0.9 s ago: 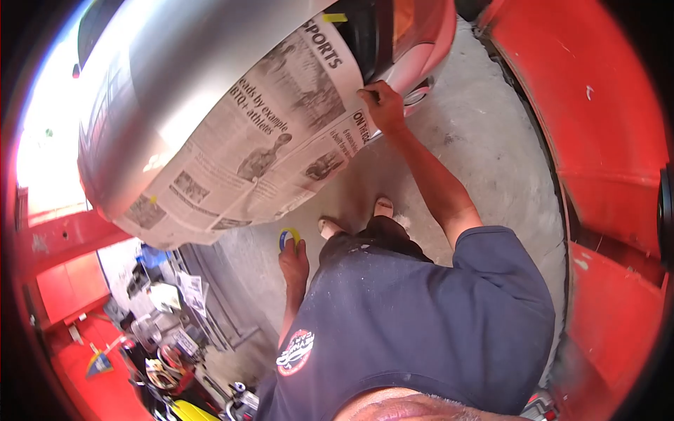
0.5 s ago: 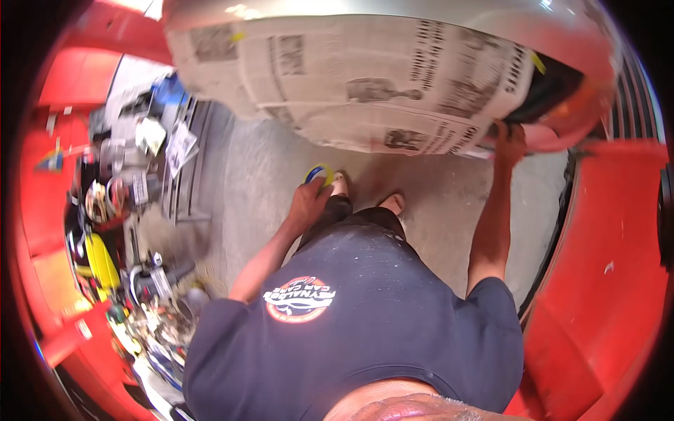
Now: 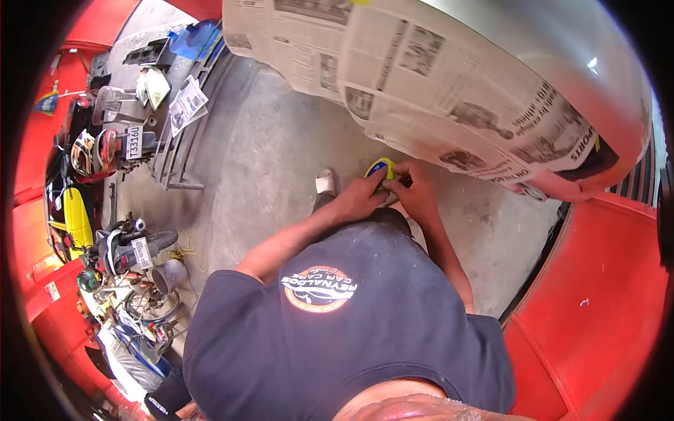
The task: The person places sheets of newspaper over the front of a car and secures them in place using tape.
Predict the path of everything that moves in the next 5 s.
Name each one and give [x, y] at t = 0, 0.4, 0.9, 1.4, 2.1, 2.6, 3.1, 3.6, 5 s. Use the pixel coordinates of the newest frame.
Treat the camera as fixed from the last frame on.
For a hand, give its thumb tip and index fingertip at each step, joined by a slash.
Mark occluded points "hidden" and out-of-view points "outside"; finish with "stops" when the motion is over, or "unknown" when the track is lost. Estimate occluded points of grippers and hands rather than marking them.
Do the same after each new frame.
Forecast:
yellow masking tape roll: [380, 171] [274, 147] [279, 128] [284, 111] [238, 103] [243, 108] [251, 93] [263, 93] [358, 63]
left hand: [383, 194]/[385, 178] [282, 160]/[282, 149] [286, 145]/[288, 134] [285, 129]/[289, 120] [234, 116]/[245, 109] [240, 117]/[248, 112] [248, 115]/[248, 110] [259, 117]/[258, 111] [340, 71]/[359, 75]
right hand: [389, 184]/[397, 172] [280, 151]/[288, 150] [294, 133]/[291, 124] [296, 123]/[295, 113] [242, 109]/[249, 97] [253, 119]/[256, 110] [252, 113]/[259, 111] [260, 117]/[268, 114] [340, 99]/[339, 94]

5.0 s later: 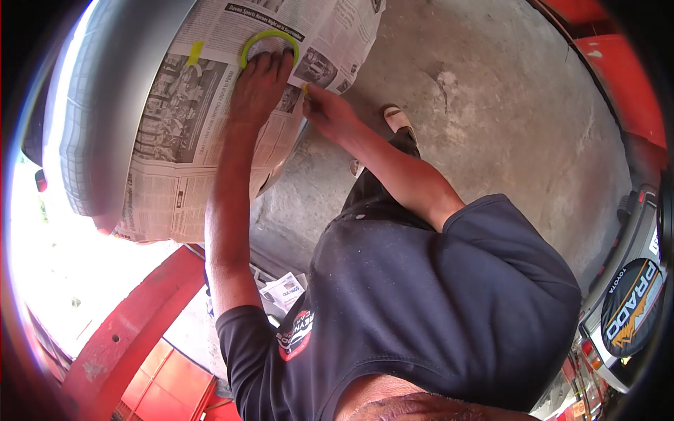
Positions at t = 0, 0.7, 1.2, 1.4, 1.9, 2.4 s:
yellow masking tape roll: [270, 54] [266, 56] [266, 56] [266, 55] [288, 155] [297, 185]
short strip of yellow tape: [305, 91] [293, 77] [290, 78] [292, 77] [291, 82] [291, 82]
left hand: [277, 75]/[285, 52] [272, 78]/[283, 56] [277, 76]/[283, 57] [275, 78]/[283, 57] [308, 163]/[288, 151] [304, 202]/[285, 193]
right hand: [310, 88]/[304, 89] [292, 83]/[290, 86] [293, 80]/[294, 88] [292, 85]/[295, 97] [311, 143]/[317, 150] [292, 183]/[291, 187]

